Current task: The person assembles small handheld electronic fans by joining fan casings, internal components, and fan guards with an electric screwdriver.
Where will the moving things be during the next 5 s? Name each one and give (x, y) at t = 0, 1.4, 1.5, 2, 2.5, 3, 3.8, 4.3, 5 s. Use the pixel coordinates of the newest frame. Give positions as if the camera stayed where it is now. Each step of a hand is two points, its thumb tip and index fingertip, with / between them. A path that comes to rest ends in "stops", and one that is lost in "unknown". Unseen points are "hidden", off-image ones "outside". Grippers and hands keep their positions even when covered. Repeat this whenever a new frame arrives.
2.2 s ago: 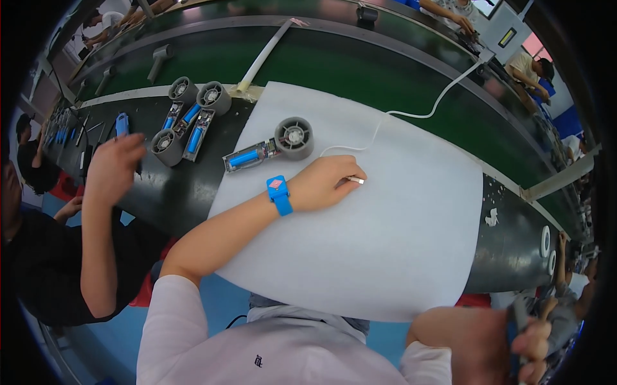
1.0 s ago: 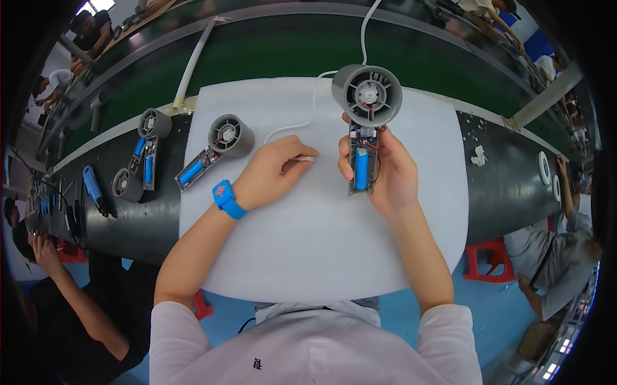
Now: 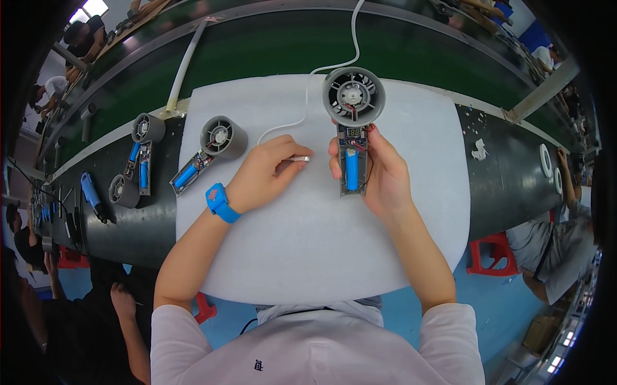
grey handheld fan with exposed blue battery: (353, 129) (353, 131) (354, 131) (350, 136) (349, 135) (353, 137) (353, 138) (360, 137) (522, 249)
right hand: (374, 128)/(336, 123) (376, 131)/(340, 131) (376, 132)/(340, 129) (372, 136)/(336, 132) (365, 139)/(336, 131) (343, 149)/(333, 132) (344, 150)/(335, 132) (347, 151)/(341, 132) (534, 296)/(527, 201)

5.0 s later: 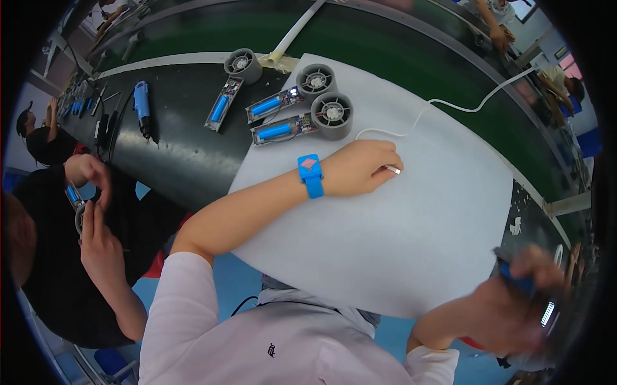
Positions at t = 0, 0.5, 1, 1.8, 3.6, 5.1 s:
grey handheld fan with exposed blue battery: (542, 303) (518, 353) (537, 259) (352, 201) hidden (447, 346)
right hand: (542, 336)/(553, 273) outside/(544, 343) (541, 287)/(545, 272) (338, 214)/(335, 195) unknown

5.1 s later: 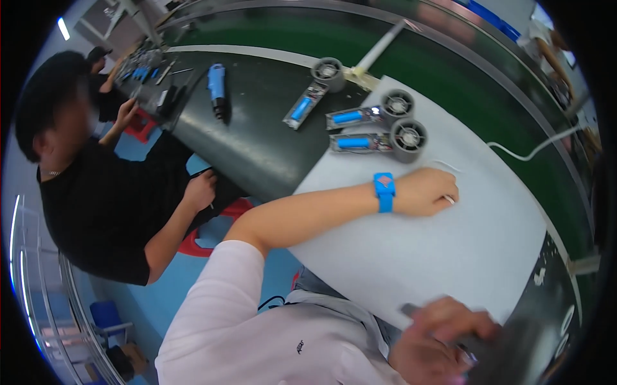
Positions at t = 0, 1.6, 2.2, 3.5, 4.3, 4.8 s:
grey handheld fan with exposed blue battery: (477, 354) (437, 227) (387, 221) (256, 166) (196, 118) (378, 187)
left hand: (450, 207)/(453, 205) (451, 207)/(459, 203) (448, 203)/(451, 200) (272, 176)/(260, 166) (216, 120)/(210, 120) (235, 123)/(234, 124)
right hand: (455, 378)/(462, 317) (433, 237)/(427, 217) (377, 232)/(379, 214) (347, 259)/(361, 226) (363, 265)/(362, 255) (361, 267)/(361, 257)

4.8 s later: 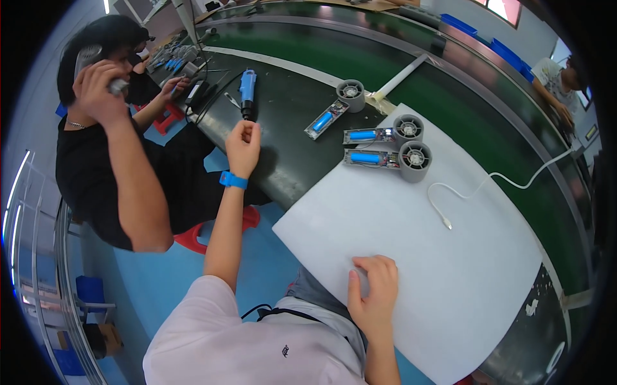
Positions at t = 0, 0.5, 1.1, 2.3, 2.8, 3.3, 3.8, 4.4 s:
grey handheld fan with exposed blue battery: (386, 135) (383, 131) (479, 276) (539, 309) (482, 255) (479, 255) (479, 248) (511, 142)
white charging cable: (492, 174) (492, 174) (492, 174) (499, 177) (502, 179) (506, 186) (507, 185) (550, 168)
left hand: (258, 126)/(257, 128) (385, 143)/(385, 128) (454, 298)/(472, 265) (440, 231)/(447, 226) (455, 247)/(457, 246) (457, 249)/(459, 249) (460, 246)/(463, 243) (459, 260)/(463, 257)
right hand: (357, 273)/(358, 264) (395, 280)/(386, 276) (497, 296)/(479, 257) (535, 312)/(531, 294) (466, 262)/(470, 244) (464, 260)/(467, 247) (482, 257)/(465, 250) (516, 129)/(487, 117)

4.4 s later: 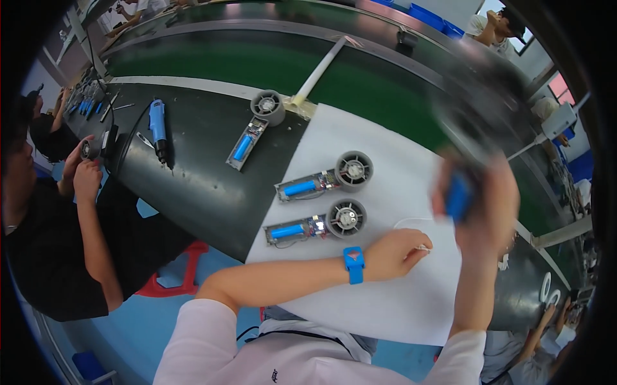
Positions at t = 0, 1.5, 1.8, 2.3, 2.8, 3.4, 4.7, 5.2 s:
grey handheld fan with exposed blue battery: (318, 225) (431, 245) (452, 237) (452, 240) (449, 242) (455, 246) (315, 60) (315, 60)
grey handheld fan with exposed blue battery: (328, 180) (328, 180) (328, 180) (328, 180) (328, 180) (328, 180) (339, 178) (386, 152)
grey handheld fan with exposed blue battery: (472, 149) (249, 46) stops
white charging cable: (511, 158) (483, 191) (471, 185) (472, 185) (473, 189) (483, 192) (457, 174) (461, 177)
left hand: (425, 255)/(428, 250) (408, 255)/(418, 251) (425, 237)/(431, 230) (423, 236)/(430, 229) (422, 240)/(428, 232) (422, 239)/(436, 230) (413, 262)/(412, 253) (413, 249)/(418, 246)
right hand: (484, 147)/(444, 125) (404, 259)/(443, 244) (432, 245)/(463, 229) (429, 245)/(462, 230) (425, 245)/(447, 233) (464, 248)/(451, 228) (298, 204)/(319, 190) (392, 176)/(399, 153)

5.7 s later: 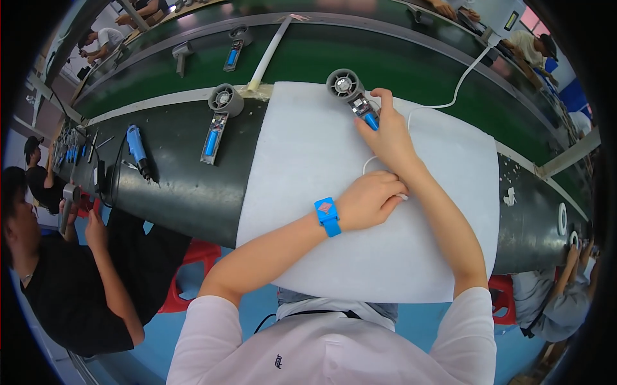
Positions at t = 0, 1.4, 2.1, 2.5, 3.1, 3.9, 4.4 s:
grey handheld fan with exposed blue battery: (357, 100) (414, 133) hidden hidden hidden hidden (425, 177)
white charging cable: (416, 108) (445, 108) (426, 107) (419, 106) (422, 102) (422, 107) (418, 106)
left hand: (398, 199)/(405, 194) (388, 202)/(398, 197) (389, 196)/(399, 193) (388, 192)/(393, 188) (387, 191)/(393, 188) (385, 191)/(391, 187) (397, 186)/(403, 179)
right hand: (360, 119)/(370, 100) (406, 148)/(405, 130) unknown

